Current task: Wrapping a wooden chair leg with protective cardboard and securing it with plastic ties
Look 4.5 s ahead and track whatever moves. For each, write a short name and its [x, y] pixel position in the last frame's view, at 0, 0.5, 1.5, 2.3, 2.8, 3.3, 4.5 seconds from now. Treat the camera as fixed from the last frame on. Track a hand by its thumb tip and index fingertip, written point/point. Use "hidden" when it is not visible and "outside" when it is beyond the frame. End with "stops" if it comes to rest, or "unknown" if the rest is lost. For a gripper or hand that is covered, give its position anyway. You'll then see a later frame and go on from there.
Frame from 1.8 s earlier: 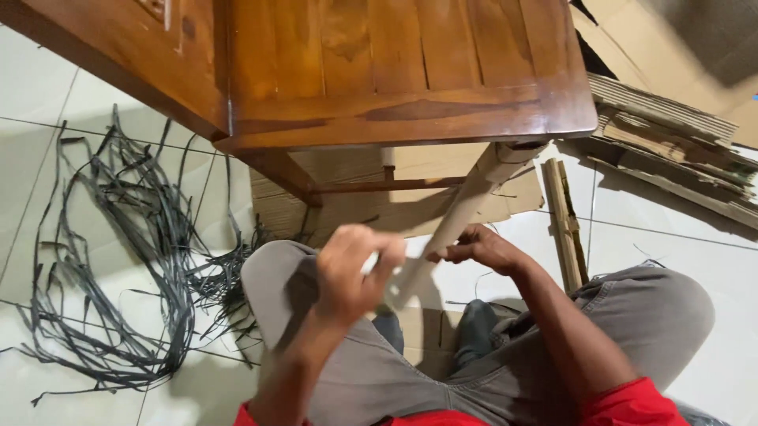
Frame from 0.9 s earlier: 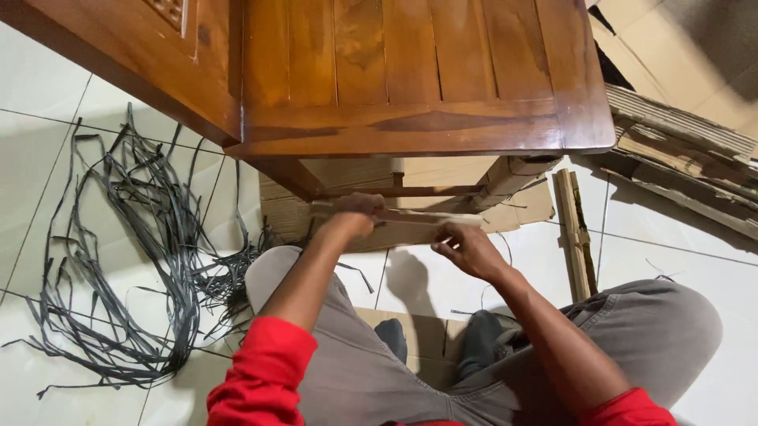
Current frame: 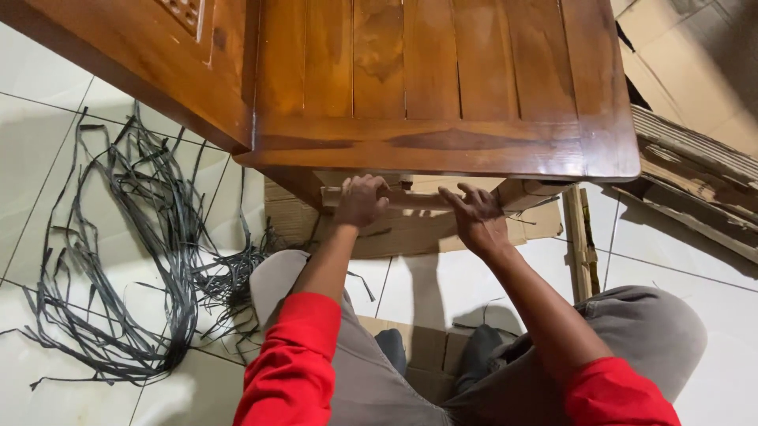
black plastic tie: hidden hidden hidden hidden hidden [294, 253] [431, 221]
left hand: [384, 199]/[385, 190] [380, 211]/[382, 196] [380, 215]/[382, 195] [374, 260]/[366, 249] [336, 255]/[323, 250] [326, 249]/[321, 245] [404, 200]/[404, 193]
right hand: [459, 208]/[442, 192] [460, 208]/[440, 192] [461, 213]/[446, 186] [409, 241]/[405, 240] [403, 256]/[397, 249] [406, 257]/[405, 253] [451, 233]/[455, 240]

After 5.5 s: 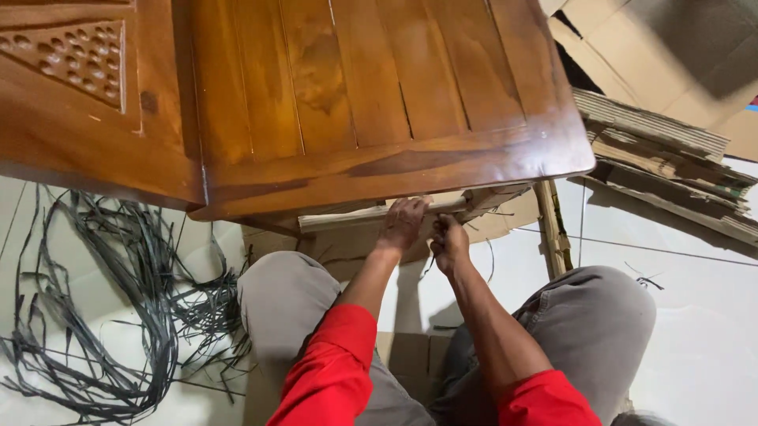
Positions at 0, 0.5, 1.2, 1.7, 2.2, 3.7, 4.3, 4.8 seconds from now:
black plastic tie: [434, 243] [426, 233] [429, 213] [438, 203] [439, 202] [436, 211] [442, 204] [435, 205]
left hand: [423, 217]/[423, 209] [428, 203]/[423, 210] [434, 199]/[427, 204] [434, 205]/[434, 205] [434, 214]/[435, 208] [440, 194]/[424, 199] [441, 203]/[440, 198] [437, 209]/[436, 206]
right hand: [440, 215]/[442, 223] [432, 204]/[434, 218] [431, 217]/[431, 222] [447, 196]/[439, 202] [446, 192]/[439, 204] [439, 222]/[437, 220] [440, 220]/[448, 227] [434, 218]/[435, 220]

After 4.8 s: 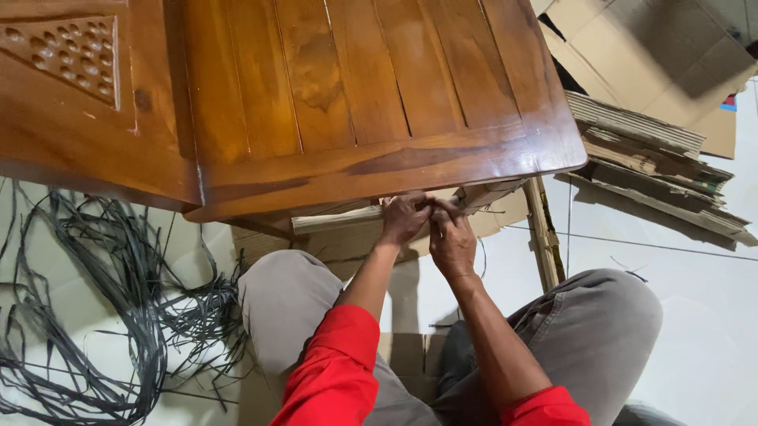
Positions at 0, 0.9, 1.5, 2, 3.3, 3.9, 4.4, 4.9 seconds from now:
left hand: [432, 208]/[431, 204] [431, 214]/[433, 210] [426, 212]/[428, 209] [429, 212]/[435, 208] [423, 196]/[415, 211] [427, 202]/[425, 207] stops

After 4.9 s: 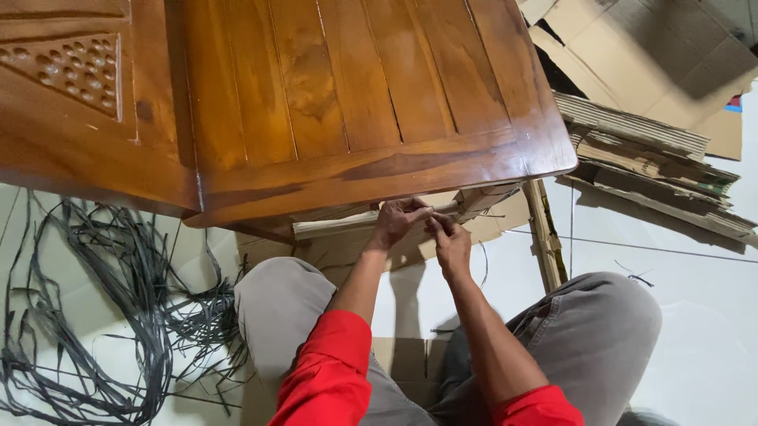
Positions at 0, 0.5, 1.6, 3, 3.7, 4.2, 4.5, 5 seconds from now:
right hand: [430, 219]/[430, 214] [433, 219]/[433, 216] [433, 218]/[434, 216] [430, 218]/[431, 217] [433, 219]/[432, 214] [430, 219]/[432, 215] [430, 224]/[432, 227] [418, 240]/[419, 245]

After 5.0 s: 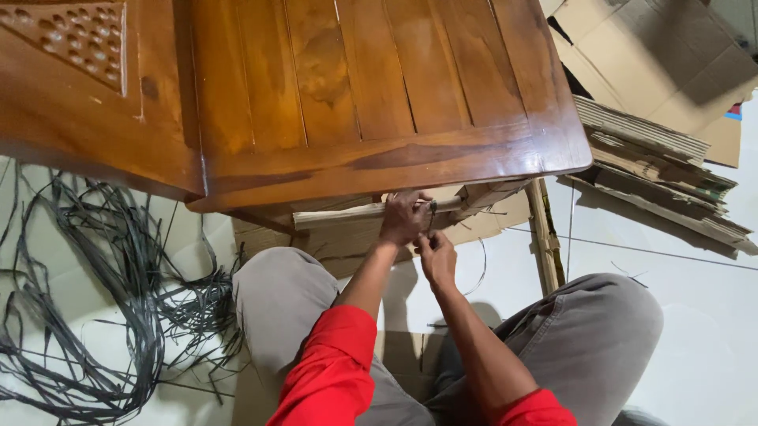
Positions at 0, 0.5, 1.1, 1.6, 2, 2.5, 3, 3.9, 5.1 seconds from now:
black plastic tie: hidden hidden [281, 276] [299, 275] [355, 271] [403, 261] [415, 247] [395, 219] [391, 222]
left hand: [428, 207]/[429, 201] [399, 217]/[399, 215] [325, 279]/[323, 278] [327, 270]/[329, 269] [363, 256]/[360, 245] [403, 265]/[402, 259] [401, 239]/[400, 234] [394, 198]/[390, 195] [385, 211]/[390, 202]
right hand: [419, 235]/[420, 240] [398, 264]/[399, 261] [376, 275]/[377, 269] [373, 277]/[375, 271] [376, 249]/[377, 248] [409, 249]/[411, 249] [421, 254]/[425, 254] [399, 225]/[404, 219] [396, 226]/[403, 215]

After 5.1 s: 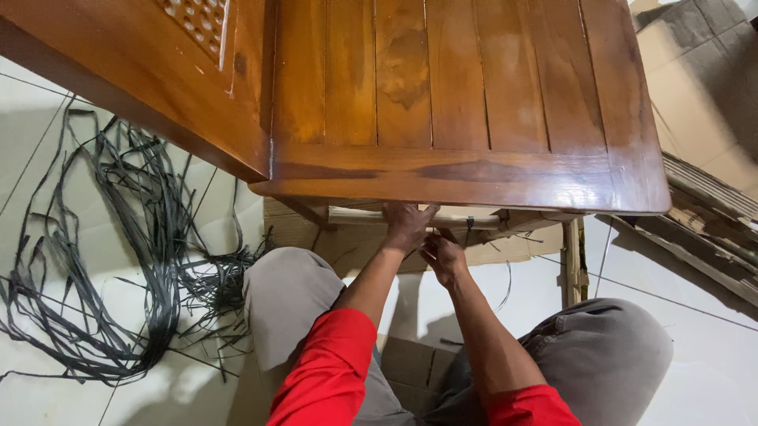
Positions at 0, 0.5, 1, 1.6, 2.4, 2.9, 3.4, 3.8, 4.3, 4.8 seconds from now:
black plastic tie: [426, 232] [427, 229] [437, 214] [440, 210] [440, 215] [437, 215] [436, 217] [436, 217] [432, 225] [433, 224]
left hand: [422, 219]/[428, 211] [432, 212]/[432, 208] [432, 217]/[433, 215] [434, 218]/[436, 217] [435, 217]/[433, 213] [436, 213]/[435, 210] [436, 213]/[431, 210] [435, 211]/[431, 208] [444, 208]/[427, 217] [437, 209]/[432, 205]
right hand: [430, 236]/[437, 226] [425, 245]/[419, 241] [447, 206]/[441, 211] [442, 205]/[445, 215] [445, 224]/[438, 242] [428, 229]/[443, 225] [434, 225]/[441, 217] [427, 230]/[427, 225] [432, 233]/[430, 230] [426, 245]/[425, 247]

